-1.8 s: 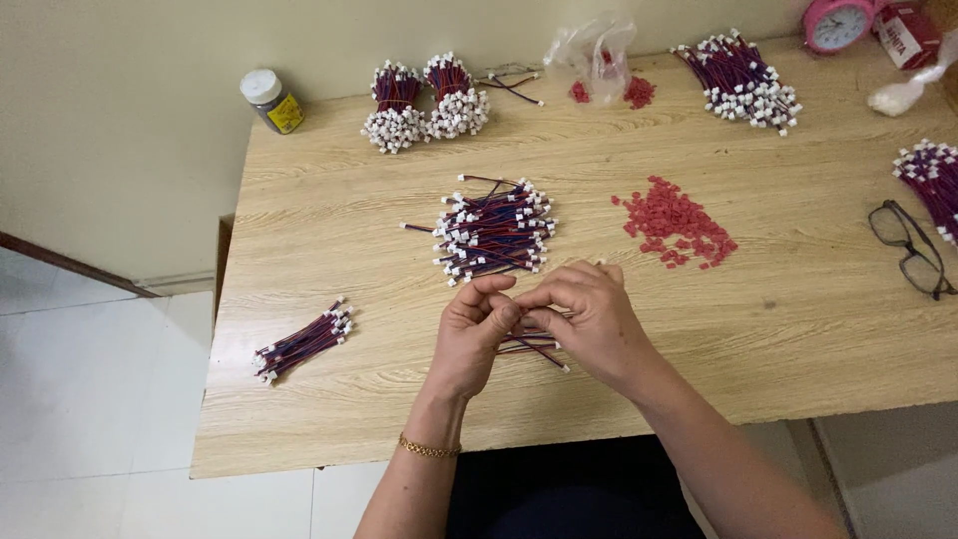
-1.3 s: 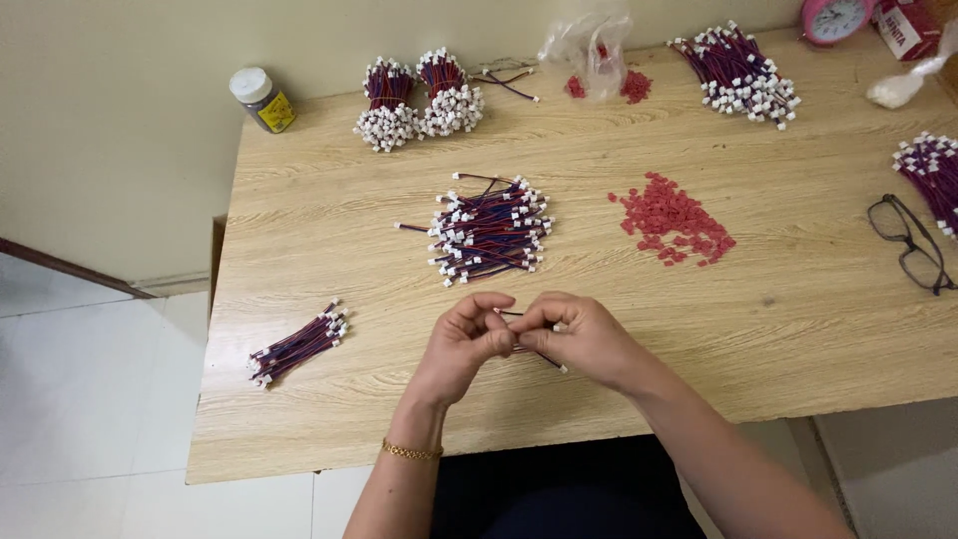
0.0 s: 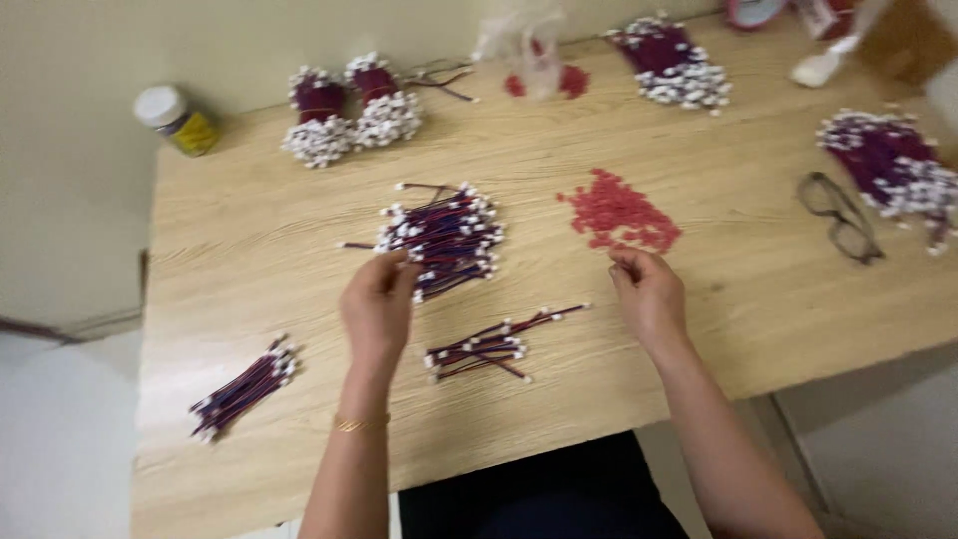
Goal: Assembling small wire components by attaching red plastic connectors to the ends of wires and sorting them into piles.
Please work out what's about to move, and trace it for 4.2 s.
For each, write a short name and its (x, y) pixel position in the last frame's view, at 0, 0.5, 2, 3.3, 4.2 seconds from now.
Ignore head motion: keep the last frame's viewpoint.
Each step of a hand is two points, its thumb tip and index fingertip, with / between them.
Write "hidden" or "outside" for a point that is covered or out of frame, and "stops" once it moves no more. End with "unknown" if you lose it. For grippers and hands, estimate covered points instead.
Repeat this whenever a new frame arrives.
red and blue wire with white plugs: (442, 255) (472, 275) (499, 295) (485, 325) (486, 354)
left hand: (416, 269)/(407, 256) (417, 281)/(420, 275) (444, 312)/(447, 303) (463, 327)/(456, 309) (476, 352)/(470, 320)
right hand: (614, 269)/(613, 254) (617, 266)/(624, 260) (602, 253)/(611, 251) (465, 335)/(466, 326) (474, 350)/(473, 341)

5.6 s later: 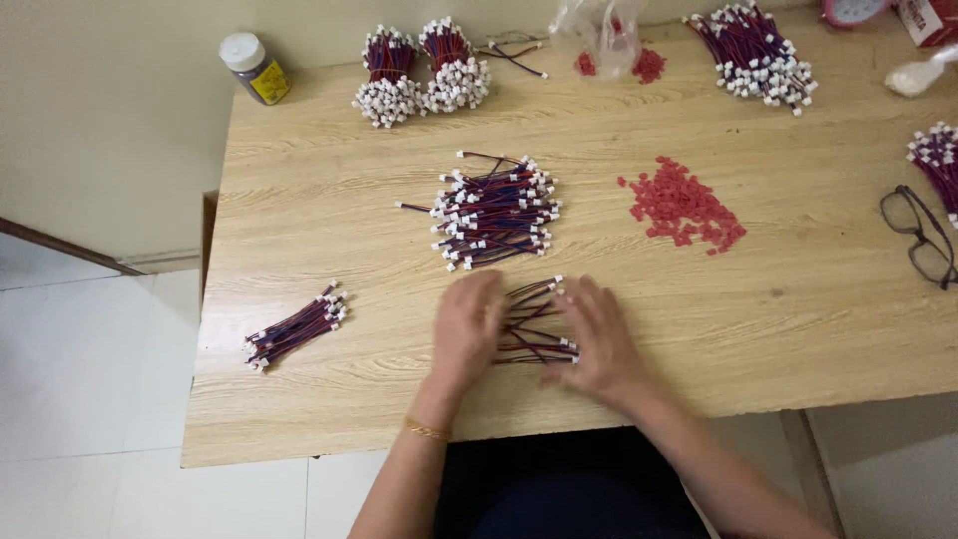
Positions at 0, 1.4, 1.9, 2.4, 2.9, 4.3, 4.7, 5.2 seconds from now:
red and blue wire with white plugs: hidden (518, 253) (527, 258) (527, 262) (539, 257) (526, 310) (524, 334) (526, 328)
left hand: (509, 297)/(504, 277) (480, 266)/(472, 250) (489, 284)/(479, 269) (488, 286)/(480, 273) (502, 286)/(493, 274) (507, 310)/(500, 289) (515, 338)/(507, 305) (516, 328)/(512, 301)
right hand: (528, 388)/(552, 295) (665, 257)/(653, 236) (657, 261)/(658, 248) (645, 238)/(649, 233) (587, 266)/(589, 256) (514, 317)/(507, 304) (511, 339)/(507, 327) (509, 329)/(508, 318)

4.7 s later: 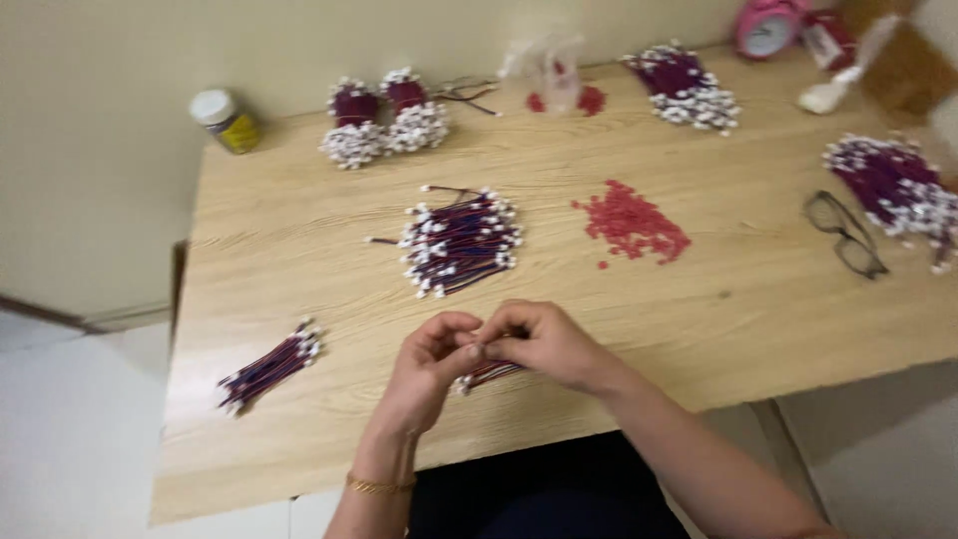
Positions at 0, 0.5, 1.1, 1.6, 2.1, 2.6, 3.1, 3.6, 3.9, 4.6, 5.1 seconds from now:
red and blue wire with white plugs: hidden hidden hidden hidden (474, 247) (479, 277) (508, 289) (518, 290) (502, 309) (498, 321) (497, 346)
left hand: (486, 352)/(477, 323) (487, 343)/(482, 319) (453, 323)/(454, 312) (438, 256)/(433, 241) (448, 258)/(442, 245) (451, 296)/(451, 283) (464, 311)/(462, 299) (469, 312)/(467, 301) (473, 316)/(472, 306) (472, 320)/(466, 309) (482, 354)/(476, 327)
right hand: (481, 353)/(477, 341) (480, 345)/(479, 335) (599, 267)/(607, 263) (624, 258)/(629, 255) (587, 284)/(590, 269) (580, 260)/(584, 256) (501, 303)/(499, 302) (490, 318)/(486, 299) (483, 315)/(480, 304) (475, 323)/(471, 310) (479, 359)/(474, 350)

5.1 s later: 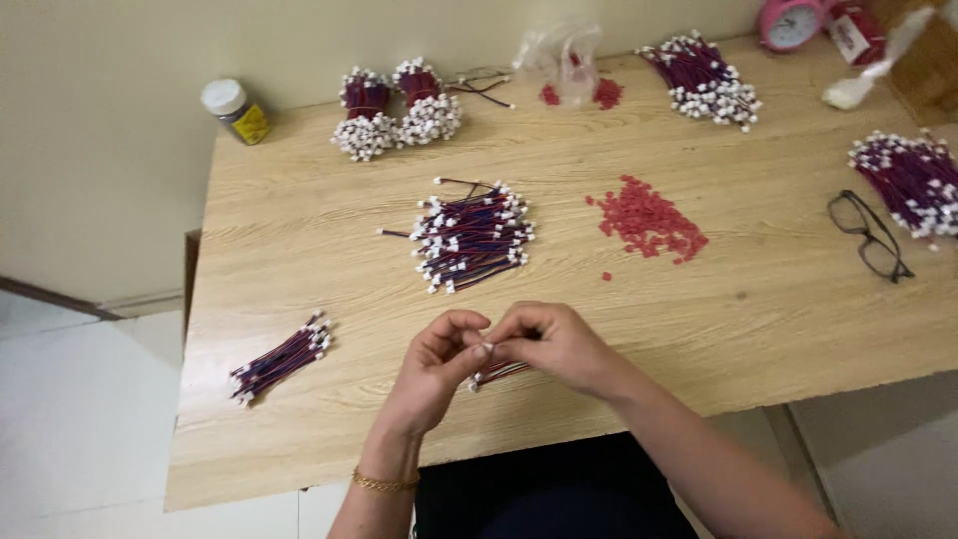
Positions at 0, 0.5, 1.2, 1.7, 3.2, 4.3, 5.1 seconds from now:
red and blue wire with white plugs: (506, 344) (503, 322) hidden hidden hidden hidden hidden
small red plastic connector: (606, 277) (606, 277) (606, 277) (591, 254) hidden hidden (565, 263)
left hand: (490, 352)/(485, 324) (465, 331)/(467, 321) (443, 264)/(441, 254) (444, 268)/(437, 255) (446, 271)/(445, 254) stops
right hand: (487, 357)/(483, 348) (598, 286)/(599, 266) (630, 268)/(632, 264) (594, 261)/(598, 253) (596, 262)/(605, 257) (604, 259)/(608, 256) (571, 272)/(570, 261)

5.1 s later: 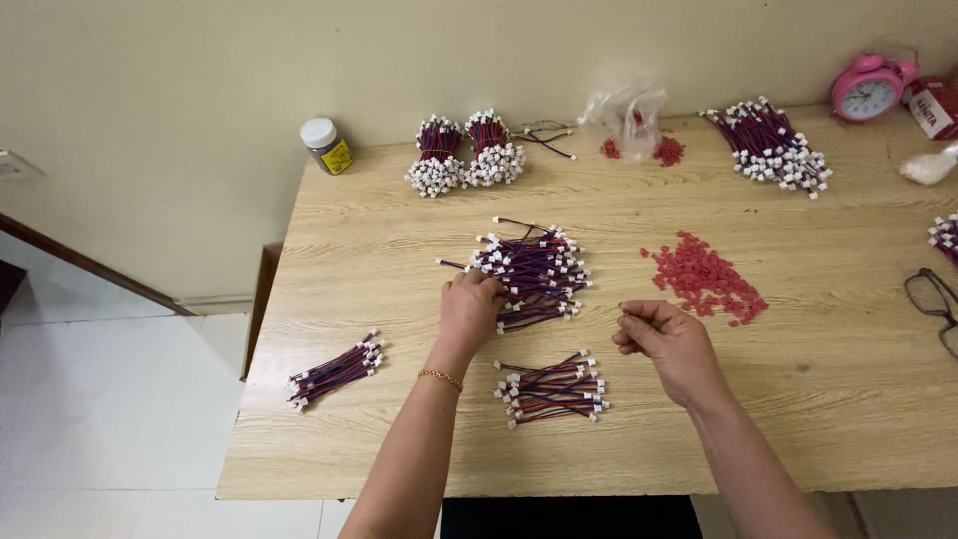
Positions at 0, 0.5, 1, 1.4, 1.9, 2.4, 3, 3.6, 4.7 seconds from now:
red and blue wire with white plugs: hidden (551, 305) (562, 345) (566, 355) (571, 365) (548, 391) (530, 372) hidden hidden
red and blue wire with white plugs: hidden hidden hidden hidden hidden hidden hidden (513, 274) (572, 324)
small red plastic connector: (620, 310) (561, 329) (545, 346) (545, 353) hidden hidden hidden hidden hidden
left hand: (501, 301)/(500, 293) (524, 307)/(519, 299) (533, 340)/(528, 327) (536, 347)/(527, 330) (545, 359)/(535, 339) (531, 407)/(528, 379) (478, 281)/(476, 269) (484, 296)/(480, 273) (515, 341)/(514, 329)
right hand: (623, 319)/(623, 309) (562, 337)/(559, 320) (544, 350)/(540, 336) (545, 360)/(541, 346) (553, 370)/(546, 363) (538, 414)/(533, 407) (537, 370)/(531, 367) (663, 309)/(667, 299) (575, 350)/(571, 341)

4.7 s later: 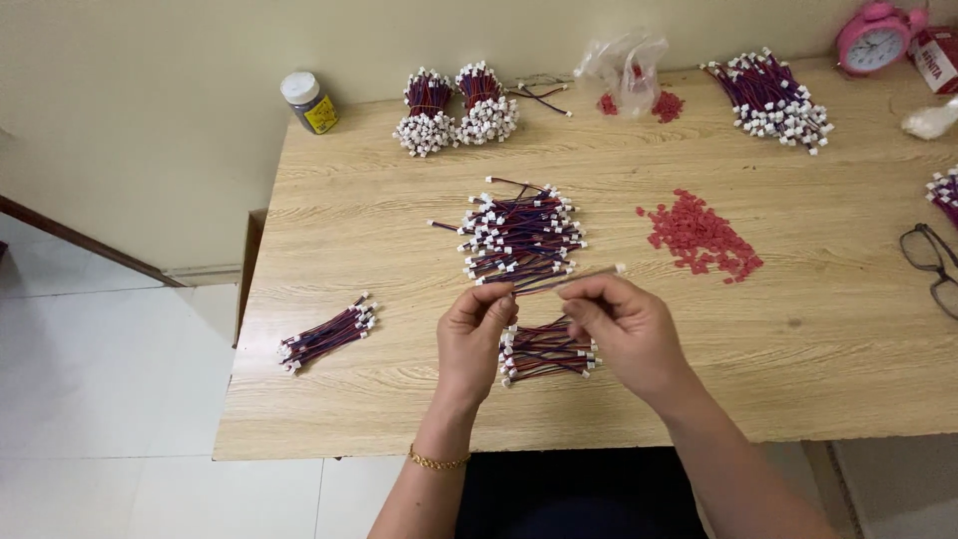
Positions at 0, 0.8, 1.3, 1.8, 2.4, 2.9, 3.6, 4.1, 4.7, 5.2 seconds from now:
red and blue wire with white plugs: (566, 280) (579, 282) (558, 317) (558, 336) hidden hidden hidden hidden hidden hidden
red and blue wire with white plugs: hidden hidden hidden hidden hidden hidden (522, 194) (600, 282) (601, 287) (577, 325)
left hand: (509, 298)/(508, 286) (531, 314)/(522, 291) (528, 317)/(519, 295) (538, 342)/(538, 311) (495, 302)/(492, 290) (491, 233)/(487, 219) (503, 236)/(502, 229) (547, 297)/(549, 284) (554, 307)/(541, 281) (547, 325)/(539, 293)
right hand: (569, 303)/(565, 295) (539, 314)/(539, 306) (531, 317)/(527, 309) (538, 341)/(538, 335) (678, 268)/(684, 254) (681, 266)/(690, 262) (683, 245)/(677, 239) (579, 288)/(572, 286) (566, 310)/(562, 299) (555, 327)/(555, 322)

